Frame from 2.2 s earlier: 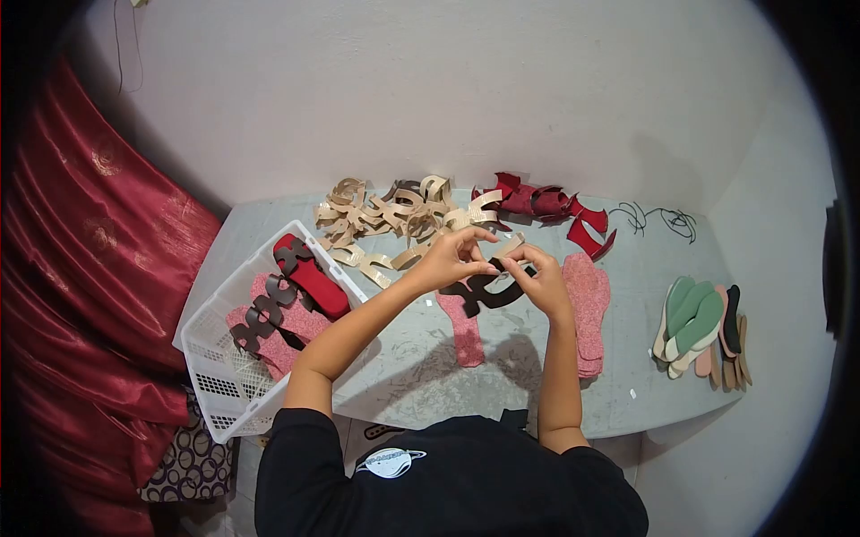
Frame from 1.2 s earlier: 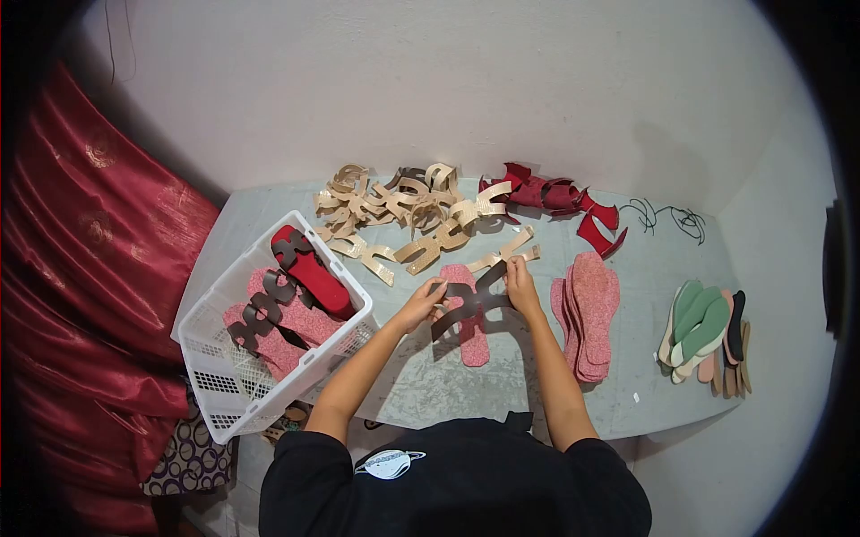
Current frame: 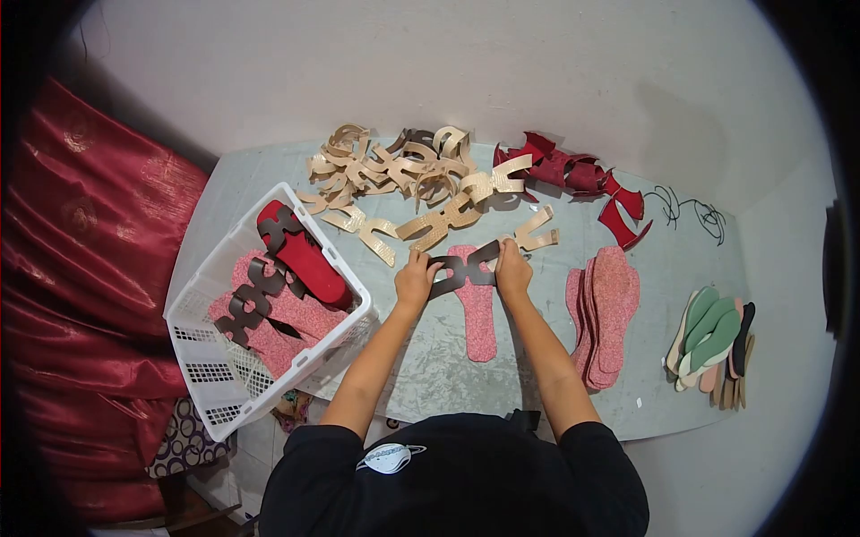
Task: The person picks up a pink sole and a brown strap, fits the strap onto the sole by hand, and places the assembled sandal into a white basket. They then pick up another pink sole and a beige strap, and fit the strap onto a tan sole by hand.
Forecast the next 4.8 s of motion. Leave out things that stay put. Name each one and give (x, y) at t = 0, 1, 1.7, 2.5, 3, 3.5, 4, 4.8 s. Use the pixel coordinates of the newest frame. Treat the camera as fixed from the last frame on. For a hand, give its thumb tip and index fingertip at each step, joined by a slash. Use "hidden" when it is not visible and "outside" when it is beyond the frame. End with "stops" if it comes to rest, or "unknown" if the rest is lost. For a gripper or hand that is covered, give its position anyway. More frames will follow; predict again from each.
dark brown H-shaped strap: (465, 270) (467, 282) (467, 282) (467, 282) (459, 303) stops
left hand: (442, 264)/(429, 263) (471, 352)/(461, 325) (468, 369)/(464, 345) (454, 368)/(445, 341) (454, 352)/(442, 329) (454, 350)/(436, 324) (447, 348)/(429, 323) (442, 349)/(420, 323)
right hand: (498, 246)/(504, 247) (485, 349)/(492, 326) (489, 359)/(492, 337) (495, 350)/(497, 326) (489, 332)/(495, 308) (496, 331)/(495, 316) (496, 335)/(495, 319) (497, 336)/(492, 325)

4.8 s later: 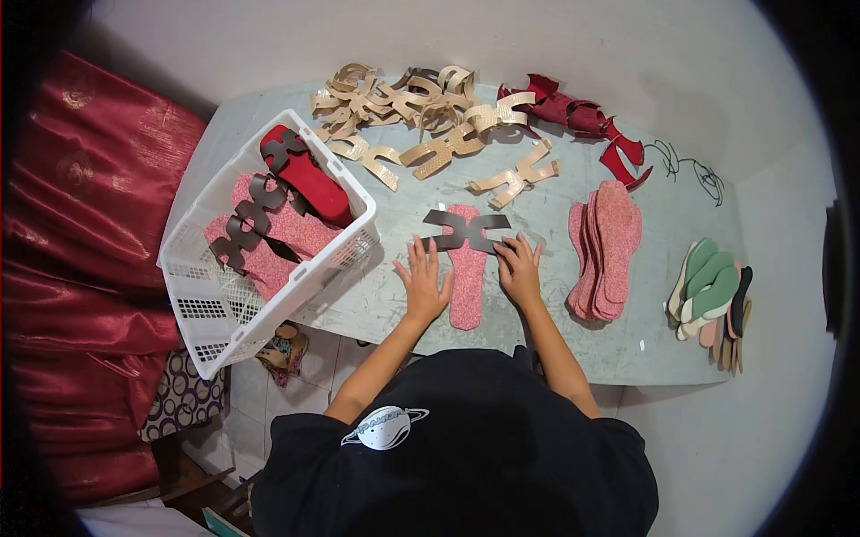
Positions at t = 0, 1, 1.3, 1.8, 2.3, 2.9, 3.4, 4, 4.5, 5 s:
dark brown H-shaped strap: (466, 231) (465, 231) (464, 231) (461, 231) (462, 232) (463, 230) (462, 231) (460, 227) (483, 226) (508, 232)
pink sole with tan underside: (466, 268) (466, 268) (466, 268) (466, 268) (466, 268) (466, 268) (467, 268) (463, 267) (473, 259) (508, 260)
left hand: (445, 272)/(424, 242) (464, 248)/(442, 221) (462, 249)/(442, 226) (457, 250)/(437, 228) (464, 253)/(458, 230) (488, 259)/(467, 227) (483, 259)/(468, 226) (479, 255)/(465, 222) (474, 243)/(478, 216) (473, 234)/(514, 229)
right hand: (501, 261)/(496, 248) (503, 259)/(493, 247) (498, 259)/(489, 248) (492, 258)/(489, 247) (494, 258)/(489, 247) (511, 252)/(514, 235) (513, 252)/(522, 232) (507, 230)/(508, 218) (514, 240)/(513, 208) (506, 277)/(534, 230)

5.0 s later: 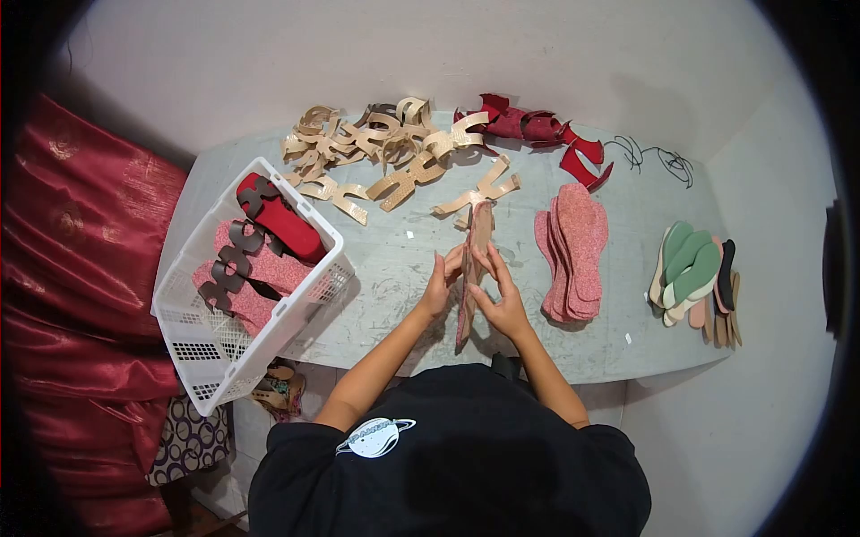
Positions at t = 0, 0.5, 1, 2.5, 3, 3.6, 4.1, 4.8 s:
dark brown H-shaped strap: (469, 248) (484, 269) (486, 269) (487, 252) (488, 250) (487, 251) (482, 262) (427, 255)
pink sole with tan underside: (473, 275) (464, 294) stops
left hand: (434, 255)/(476, 245) (408, 264)/(456, 264) (434, 276)/(430, 265) (457, 288)/(449, 261) (456, 285)/(450, 259) (455, 282)/(454, 259) (463, 284)/(465, 259) (464, 284)/(465, 257)
right hand: (470, 291)/(490, 242) (454, 296)/(460, 258) (454, 298)/(458, 257) (463, 319)/(472, 268) (461, 317)/(470, 266) (460, 317)/(478, 262) (496, 268)/(506, 241) (481, 251)/(482, 248)

